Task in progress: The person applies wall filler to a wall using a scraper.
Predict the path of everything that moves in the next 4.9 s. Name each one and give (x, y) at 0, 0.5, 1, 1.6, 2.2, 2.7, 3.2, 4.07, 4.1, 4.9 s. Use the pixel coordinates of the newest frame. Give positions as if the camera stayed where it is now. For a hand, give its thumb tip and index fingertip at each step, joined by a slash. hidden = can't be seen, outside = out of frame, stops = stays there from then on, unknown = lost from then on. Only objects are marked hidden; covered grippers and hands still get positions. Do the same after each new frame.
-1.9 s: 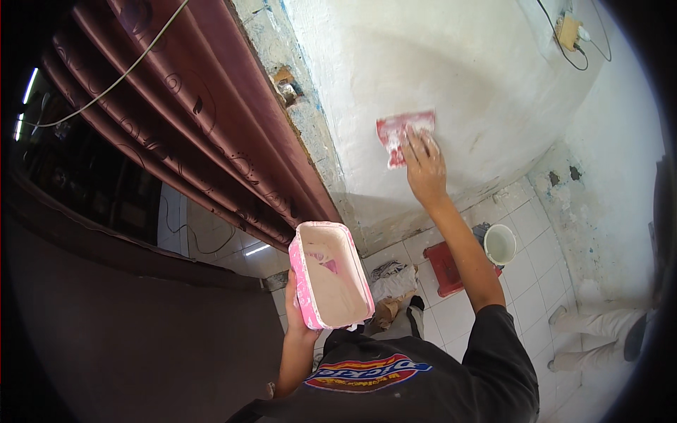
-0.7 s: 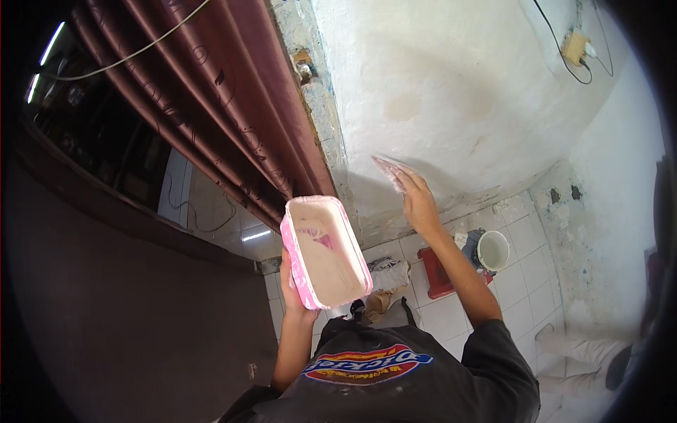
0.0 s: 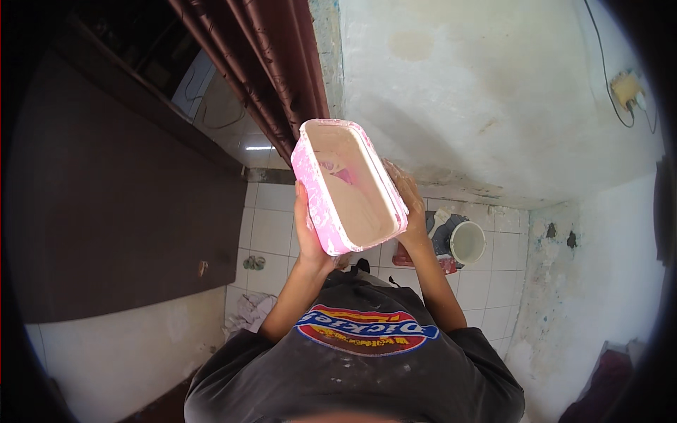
pink rectangular filler tub: (349, 187) (354, 193) (354, 190) (338, 184) (344, 194) (323, 207) stops
red plastic scraper: (394, 174) (434, 151) (405, 190) (397, 209) (471, 95) (421, 92) (427, 86) (418, 89) (421, 89) (432, 66)
left hand: (295, 186)/(328, 170) (305, 184)/(326, 168) (325, 162)/(345, 164) (301, 179)/(326, 171) (298, 196)/(329, 180) (280, 212)/(305, 194) stops
right hand: (376, 201)/(386, 166) (454, 149)/(454, 138) (413, 178)/(407, 160) (410, 197)/(397, 185) (474, 117)/(475, 98) (427, 110)/(425, 90) (431, 108)/(429, 88) (424, 110)/(421, 91) (430, 107)/(427, 87) (443, 87)/(440, 64)

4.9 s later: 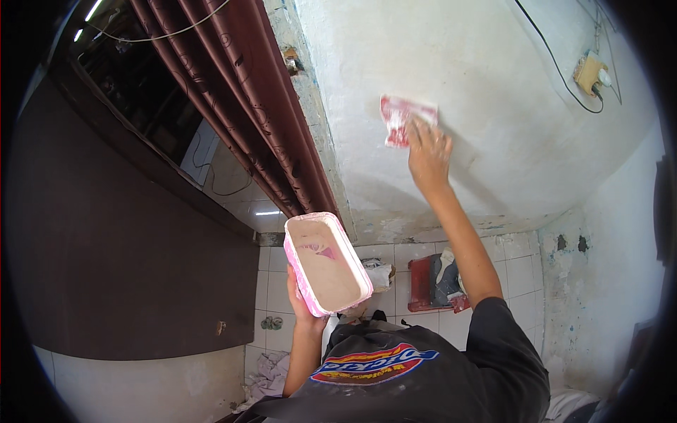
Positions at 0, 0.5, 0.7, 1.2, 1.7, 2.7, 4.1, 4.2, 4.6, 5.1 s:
pink rectangular filler tub: (328, 263) (325, 264) (324, 258) (328, 251) (338, 259) hidden (299, 256) (299, 257) (302, 256) (306, 255)
red plastic scraper: (406, 119) (415, 124) (401, 157) (374, 232) (331, 262) (366, 256) (449, 103) (426, 102) (403, 132) (443, 140)
left hand: (287, 268)/(310, 253) (286, 269)/(308, 254) (284, 265)/(304, 247) (289, 262)/(309, 237) (303, 272)/(324, 242) unknown
right hand: (419, 137)/(412, 116) (429, 141)/(423, 122) (414, 173)/(409, 158) (388, 237)/(391, 224) (344, 267)/(346, 246) (380, 242)/(373, 232) (443, 130)/(450, 116) (422, 129)/(433, 109) (400, 149)/(401, 140) (439, 147)/(436, 141)

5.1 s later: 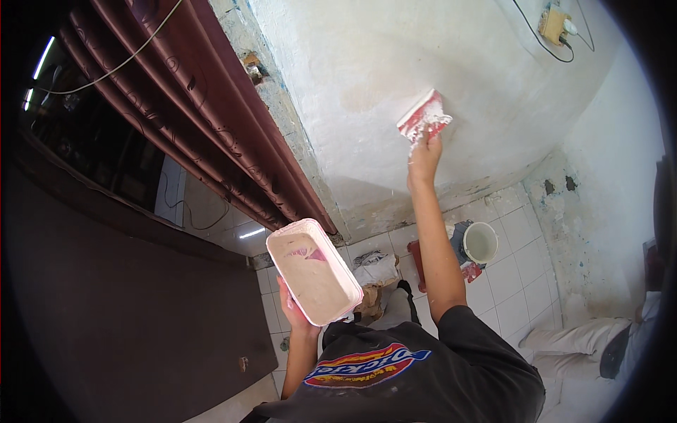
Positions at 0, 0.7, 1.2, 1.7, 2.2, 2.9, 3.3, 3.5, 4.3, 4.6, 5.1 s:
pink rectangular filler tub: (314, 272) (315, 250) (314, 253) (311, 257) (314, 259) (311, 265) (307, 267) (304, 267) (301, 266) (303, 276) (307, 277)
red plastic scraper: (423, 118) (373, 171) (362, 209) (378, 218) (380, 229) (415, 158) (420, 80) (364, 103) (344, 171) (335, 214) (354, 242)
left hand: (277, 280)/(299, 261) (272, 261)/(298, 240) unknown
right hand: (421, 126)/(416, 121) (393, 190)/(384, 173) (373, 231)/(370, 220) (375, 240)/(372, 230) (366, 250)/(365, 229) (428, 163)/(422, 153) (422, 102)/(429, 91) (375, 128)/(379, 104) (361, 166)/(360, 154) (343, 201)/(342, 183) (353, 225)/(348, 210)

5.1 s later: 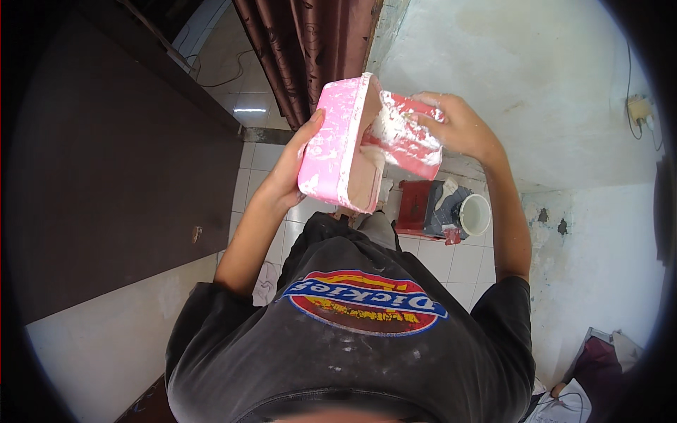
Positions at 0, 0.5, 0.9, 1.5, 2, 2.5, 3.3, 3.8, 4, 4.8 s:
pink rectangular filler tub: (342, 144) (348, 149) (343, 144) (344, 151) (339, 153) (346, 154) (359, 158) (378, 167) stops
red plastic scraper: (404, 133) (391, 177) (399, 176) (504, 84) (522, 40) (537, 48) (516, 45) (525, 24) (483, 56) (527, 74)
left hand: (320, 112)/(344, 116) (325, 121)/(343, 124) (309, 130)/(336, 130) (307, 135)/(333, 133) (304, 134)/(330, 134) (312, 134)/(338, 137) (326, 140)/(350, 140) (342, 154)/(364, 152) stops
right hand: (416, 116)/(413, 102) (401, 161)/(386, 151) (416, 162)/(402, 152) (510, 97)/(509, 87) (509, 53)/(520, 48) (526, 57)/(532, 53) (513, 66)/(519, 47) (524, 48)/(529, 27) (487, 78)/(490, 57) (512, 82)/(520, 76)

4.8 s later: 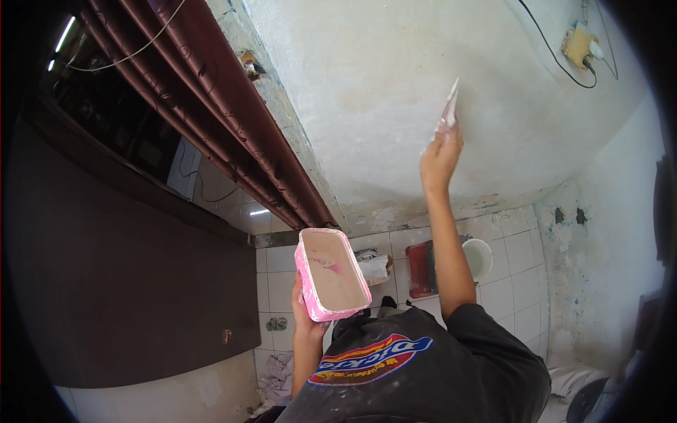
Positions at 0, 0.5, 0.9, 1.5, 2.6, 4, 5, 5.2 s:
pink rectangular filler tub: (332, 274) (308, 262) (313, 258) (311, 260) (314, 243) (280, 261) stops
red plastic scraper: (449, 109) (420, 115) (367, 122) (430, 87) (406, 68) (384, 100) (395, 125) (335, 151)
left hand: (297, 274)/(317, 265) (274, 256)/(296, 249) (279, 252)/(302, 246) (278, 257)/(299, 249) (279, 239)/(301, 230) (249, 254)/(269, 248) stops
right hand: (435, 129)/(443, 116) (408, 139)/(420, 115) (379, 146)/(382, 124) (432, 119)/(436, 96) (426, 99)/(414, 70) (381, 136)/(379, 105) (378, 141)/(393, 127) (328, 170)/(340, 151)

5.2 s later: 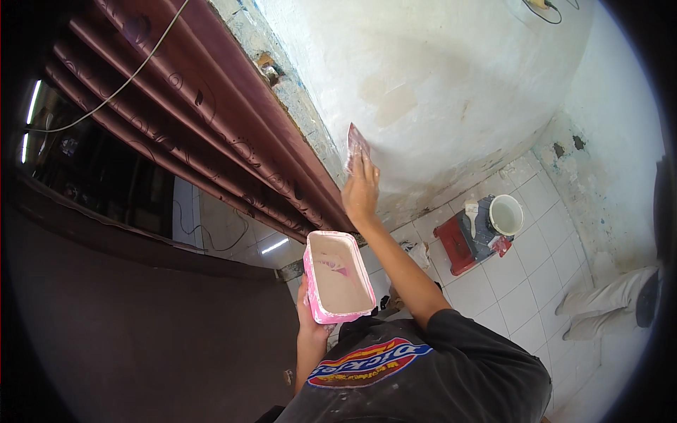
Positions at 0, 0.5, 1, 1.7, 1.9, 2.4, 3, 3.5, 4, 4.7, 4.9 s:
pink rectangular filler tub: (338, 277) (342, 278) (341, 277) (338, 280) (336, 278) (342, 277) (353, 237) (378, 254) (378, 243) (357, 260) (348, 268)
red plastic scraper: (357, 148) (380, 117) (398, 101) (375, 122) (370, 144) (389, 157) (417, 192) (426, 146) (416, 154) (376, 221) (380, 211)
left hand: (304, 277)/(324, 268) (307, 277)/(327, 268) (305, 276)/(327, 266) (301, 282)/(324, 270) (301, 280)/(323, 268) (306, 280)/(327, 267) (315, 257)/(327, 232) (350, 277)/(352, 255) (346, 272)/(348, 247) (321, 287)/(333, 257) (311, 293)/(323, 265)
right hand: (355, 169)/(362, 146) (376, 144)/(382, 120) (391, 128)/(399, 105) (378, 151)/(379, 125) (382, 164)/(378, 136) (402, 173)/(392, 155) (439, 186)/(427, 169) (451, 139)/(439, 133) (440, 160)/(426, 150) (389, 245)/(379, 220) (398, 214)/(388, 200)

